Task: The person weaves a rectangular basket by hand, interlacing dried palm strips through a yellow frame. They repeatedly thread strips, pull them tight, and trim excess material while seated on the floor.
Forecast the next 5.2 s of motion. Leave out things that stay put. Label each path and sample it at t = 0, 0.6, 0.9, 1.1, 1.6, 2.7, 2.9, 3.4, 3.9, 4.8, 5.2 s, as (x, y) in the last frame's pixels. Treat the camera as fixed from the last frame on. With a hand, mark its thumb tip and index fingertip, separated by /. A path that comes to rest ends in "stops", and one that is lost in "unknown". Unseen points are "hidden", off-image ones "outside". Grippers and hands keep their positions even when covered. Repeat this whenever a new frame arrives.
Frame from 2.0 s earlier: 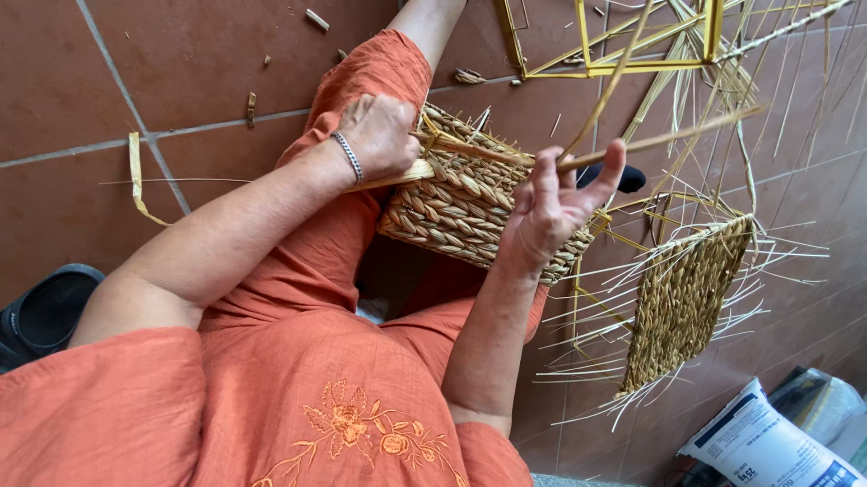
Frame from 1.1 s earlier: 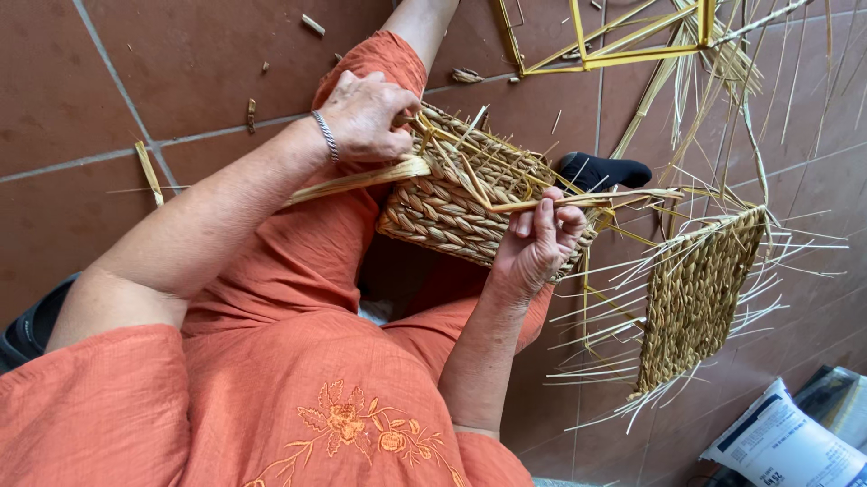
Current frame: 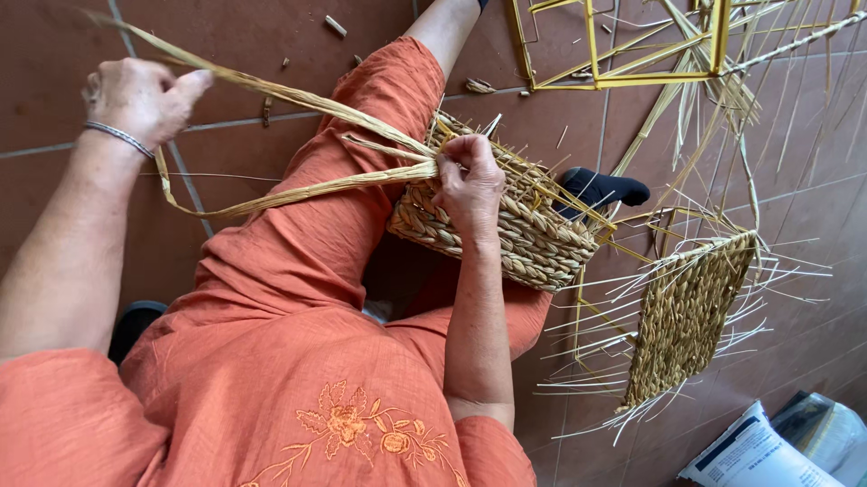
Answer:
rectangular woven basket with yellow frame: (490, 206) (492, 211) (492, 208) (492, 209) (496, 226) (457, 332) (461, 332) (454, 318) (465, 335) stops
bunch of dried palm weaving strips: (298, 103) (287, 97) (295, 97) (294, 95) (319, 73) (473, 289) (465, 294) (437, 286) (446, 339) (422, 322) (440, 336)
left hand: (217, 75)/(200, 85) (455, 110)/(450, 88) (417, 179)/(402, 155) (409, 143)/(402, 137) (382, 153)/(390, 145) (350, 427)/(373, 400) outside (501, 335)/(515, 317) (481, 399)/(508, 398) (411, 346)/(425, 342) (426, 323)/(421, 325)
right hand: (442, 153)/(449, 147) (442, 147)/(456, 148) (446, 149)/(458, 151) (445, 157)/(460, 151) (448, 146)/(473, 159) (524, 370)/(536, 366) (517, 368)/(527, 366) (518, 367)/(523, 363) (508, 370)/(511, 366) (506, 376)/(516, 368) (485, 373)/(500, 377)

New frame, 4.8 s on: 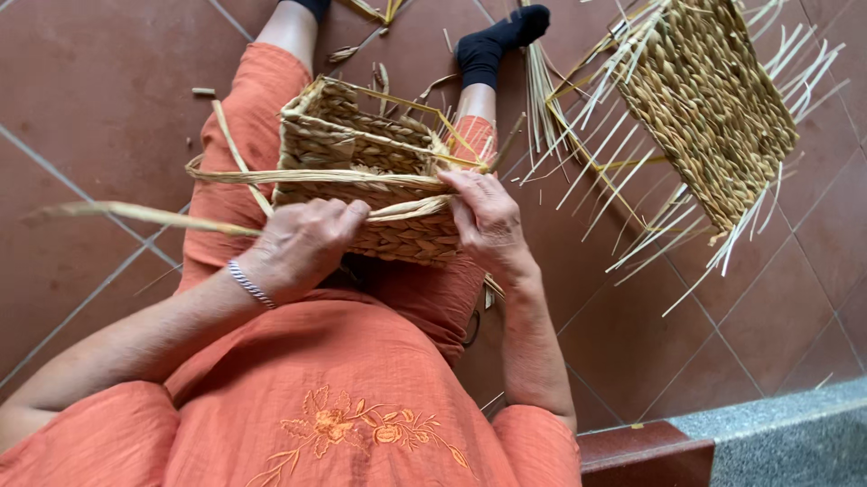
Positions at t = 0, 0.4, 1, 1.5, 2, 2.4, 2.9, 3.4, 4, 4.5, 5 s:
bunch of dried palm weaving strips: (318, 187) (300, 163) (409, 232) (412, 224) (438, 207) (444, 198) (385, 112) (397, 149) (381, 153) (393, 151) (365, 165)
left hand: (341, 224)/(352, 214) (239, 135)/(227, 135) (424, 223)/(447, 198) (417, 126)/(436, 123) (440, 174)/(448, 182) (425, 125)/(405, 125) (355, 37)/(333, 16) (413, 155)/(418, 155) (377, 127)/(367, 152) (370, 160)/(375, 138) (379, 211)/(374, 194)
right hand: (455, 201)/(442, 177) (432, 210)/(437, 198) (437, 230)/(439, 217) (423, 230)/(436, 222) (426, 217)/(447, 212) (464, 219)/(480, 214) (445, 186)/(456, 166) (473, 164)/(484, 134) (475, 157)/(477, 137) (406, 208)/(397, 188) (419, 233)/(419, 215)

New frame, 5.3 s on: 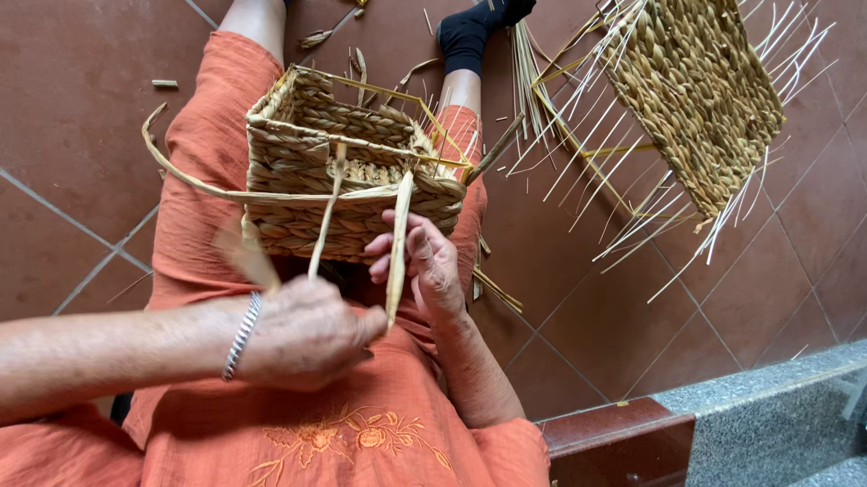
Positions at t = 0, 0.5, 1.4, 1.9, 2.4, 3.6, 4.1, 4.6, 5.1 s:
bunch of dried palm weaving strips: (398, 250) (465, 208) (494, 217) (452, 208) (450, 218) (431, 199) (435, 215) (472, 259) (475, 224)
left hand: (359, 348)/(360, 323) (373, 242)/(372, 209) (393, 160)/(394, 145) (417, 162)/(442, 135) (435, 165)/(443, 135) (343, 143)/(344, 135) (317, 137)/(309, 128) (313, 134)/(299, 131) (391, 168)/(395, 157)
right hand: (412, 234)/(391, 220) (482, 218)/(498, 213) (534, 242)/(535, 246) (474, 212)/(485, 189) (471, 172)/(482, 164) (441, 200)/(446, 198) (442, 264)/(463, 256) (537, 336)/(544, 347) (506, 245)/(520, 236)

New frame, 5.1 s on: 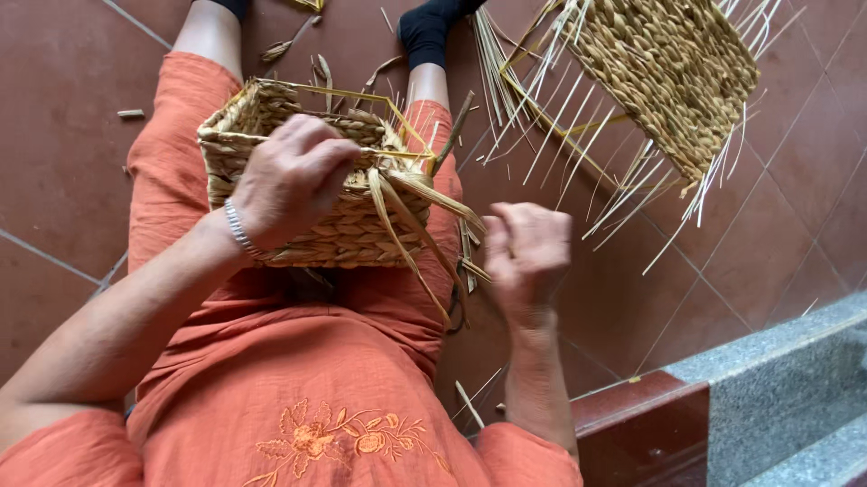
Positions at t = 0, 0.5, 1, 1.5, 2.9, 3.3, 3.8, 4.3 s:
bunch of dried palm weaving strips: (447, 207) (440, 201) (439, 170) (437, 175) (438, 224) (484, 238) (430, 177) (409, 194)
left hand: (350, 159)/(352, 148) (388, 186)/(416, 163) (415, 185)/(428, 143) (403, 179)/(414, 148) (410, 169)/(403, 165) (408, 176)/(410, 170) (397, 170)/(421, 155) (409, 169)/(425, 168)
right hand: (481, 225)/(494, 213) (427, 205)/(440, 192) (458, 160)/(458, 163) (456, 165)/(460, 166) (448, 259)/(459, 237) (569, 276)/(584, 268) (420, 199)/(423, 179) (425, 196)/(428, 180)

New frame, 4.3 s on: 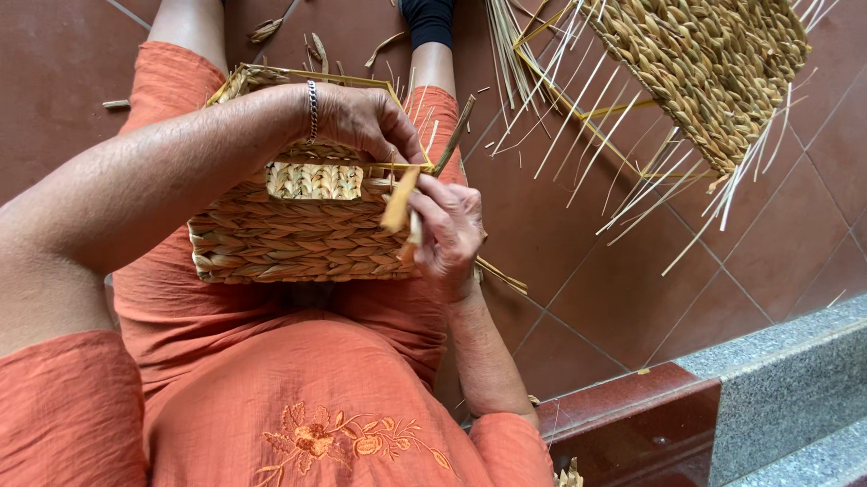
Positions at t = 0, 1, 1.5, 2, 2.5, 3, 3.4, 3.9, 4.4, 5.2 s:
rectangular woven basket with yellow frame: (309, 179) (303, 175) (302, 176) (301, 179) (300, 181) (297, 179) (298, 180) (293, 179) (214, 153) (290, 99)
bunch of dried palm weaving strips: (404, 203) (435, 202) (458, 192) (509, 196) (467, 185) (450, 197) (456, 193) (467, 195) (343, 119) (284, 104)
left hand: (405, 172)/(423, 169) (421, 216)/(428, 162) (405, 187)/(409, 158) (411, 187)/(413, 150) (418, 181)/(410, 164) (434, 179)/(434, 173) (441, 175)/(431, 175) (431, 171)/(432, 148) (279, 93)/(302, 60) (150, 78)/(141, 49)
right hand: (419, 208)/(421, 194) (467, 131)/(466, 134) (518, 144)/(516, 143) (571, 197)/(557, 200) (447, 163)/(451, 151) (452, 170)/(469, 153) (466, 203)/(467, 185) (423, 162)/(425, 181) (411, 102)/(412, 93) (410, 84)/(439, 48)

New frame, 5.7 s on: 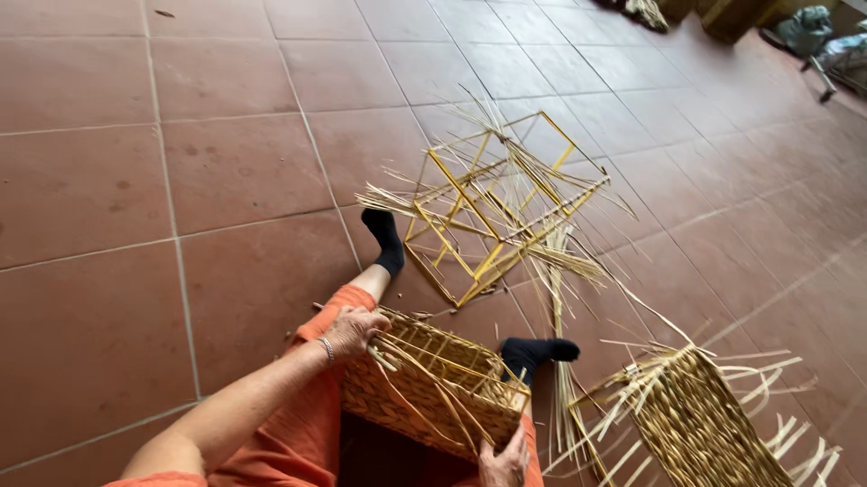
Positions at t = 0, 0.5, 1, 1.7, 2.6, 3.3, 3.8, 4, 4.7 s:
bunch of dried palm weaving strips: (427, 379) (428, 379) (424, 374) (425, 382) (420, 398) (401, 376) (417, 387) (413, 392) (403, 380)
left hand: (386, 327)/(397, 323) (386, 333)/(396, 324) (378, 330)/(391, 324) (379, 343)/(394, 328) (373, 357)/(392, 343) (377, 379)/(383, 365) (377, 367)/(374, 365) (384, 357)/(381, 353) (381, 363)/(388, 346)
right hand: (483, 430)/(529, 409) (486, 421)/(530, 400) (482, 413)/(520, 385) (483, 424)/(529, 409) (480, 406)/(485, 391) (396, 367)/(398, 358) (396, 379)/(410, 383) (400, 384)/(409, 388) (396, 378)/(403, 377)

